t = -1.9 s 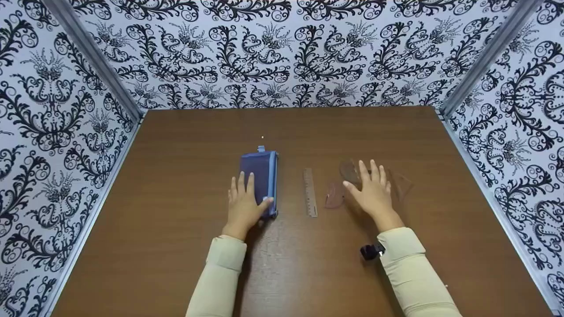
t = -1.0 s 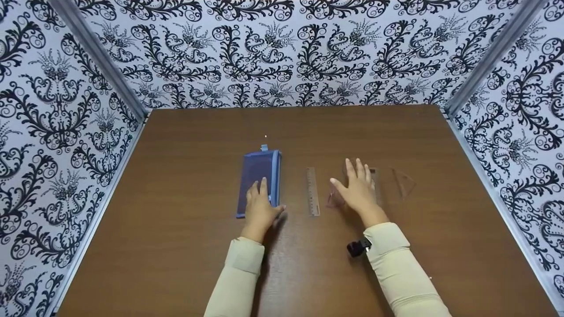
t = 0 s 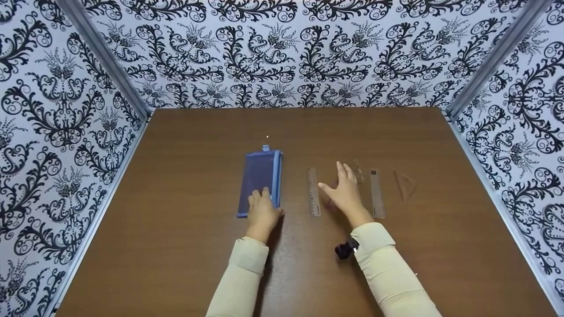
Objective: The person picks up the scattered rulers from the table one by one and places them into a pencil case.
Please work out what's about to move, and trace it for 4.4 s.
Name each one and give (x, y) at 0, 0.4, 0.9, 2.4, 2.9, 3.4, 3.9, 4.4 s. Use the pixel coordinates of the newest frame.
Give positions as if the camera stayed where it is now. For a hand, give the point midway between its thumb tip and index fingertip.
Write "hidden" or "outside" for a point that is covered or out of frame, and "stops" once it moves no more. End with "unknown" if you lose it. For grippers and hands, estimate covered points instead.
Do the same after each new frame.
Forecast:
right hand: (331, 175) (325, 176) (320, 178) (315, 190) stops

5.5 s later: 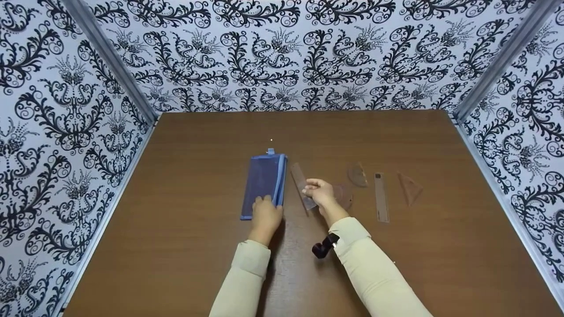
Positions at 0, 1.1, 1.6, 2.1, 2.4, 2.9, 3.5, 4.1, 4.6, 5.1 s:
clear straight ruler: (302, 188) (293, 187) (288, 187) (283, 188) (281, 188) (277, 187) (272, 186) (268, 186) (265, 186) (264, 185)
right hand: (306, 189) (293, 189) (288, 187) (286, 187) (283, 186) stops

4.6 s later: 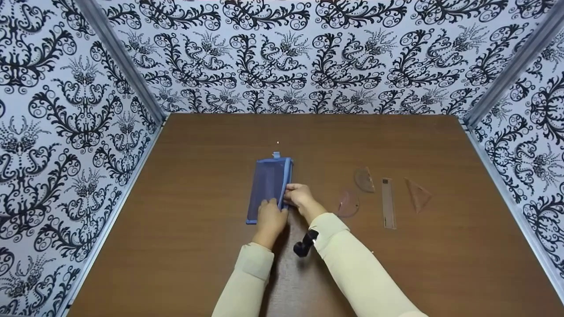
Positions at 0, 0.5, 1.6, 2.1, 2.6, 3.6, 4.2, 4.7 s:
right hand: (285, 194) (287, 193) (303, 188) (313, 184) (319, 182) (339, 185) (348, 190) (351, 193)

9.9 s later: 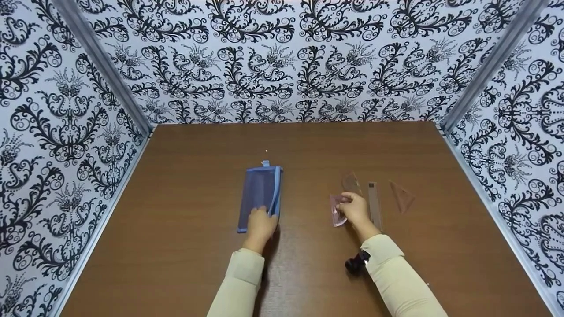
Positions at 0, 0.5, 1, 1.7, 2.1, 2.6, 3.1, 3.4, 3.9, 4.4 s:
pink protractor: (339, 210) (339, 212) (339, 211) (337, 208) (337, 208) (335, 206) (331, 204) (329, 204) (326, 202) (322, 201)
right hand: (342, 203) (342, 203) (343, 201) (341, 198) (342, 197) (339, 196) (335, 194) (333, 194) (329, 192) (326, 191)

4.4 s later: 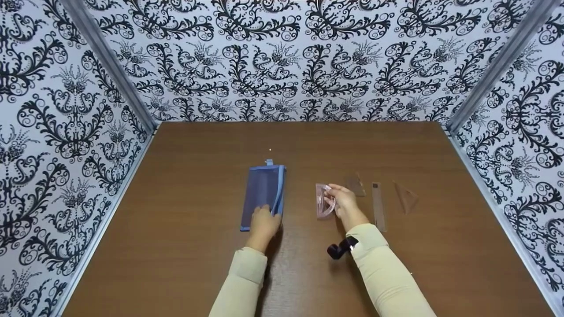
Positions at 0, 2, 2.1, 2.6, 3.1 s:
pink protractor: (325, 201) (298, 197) (296, 198) (289, 199) hidden
right hand: (330, 191) (303, 188) (301, 188) (295, 189) unknown

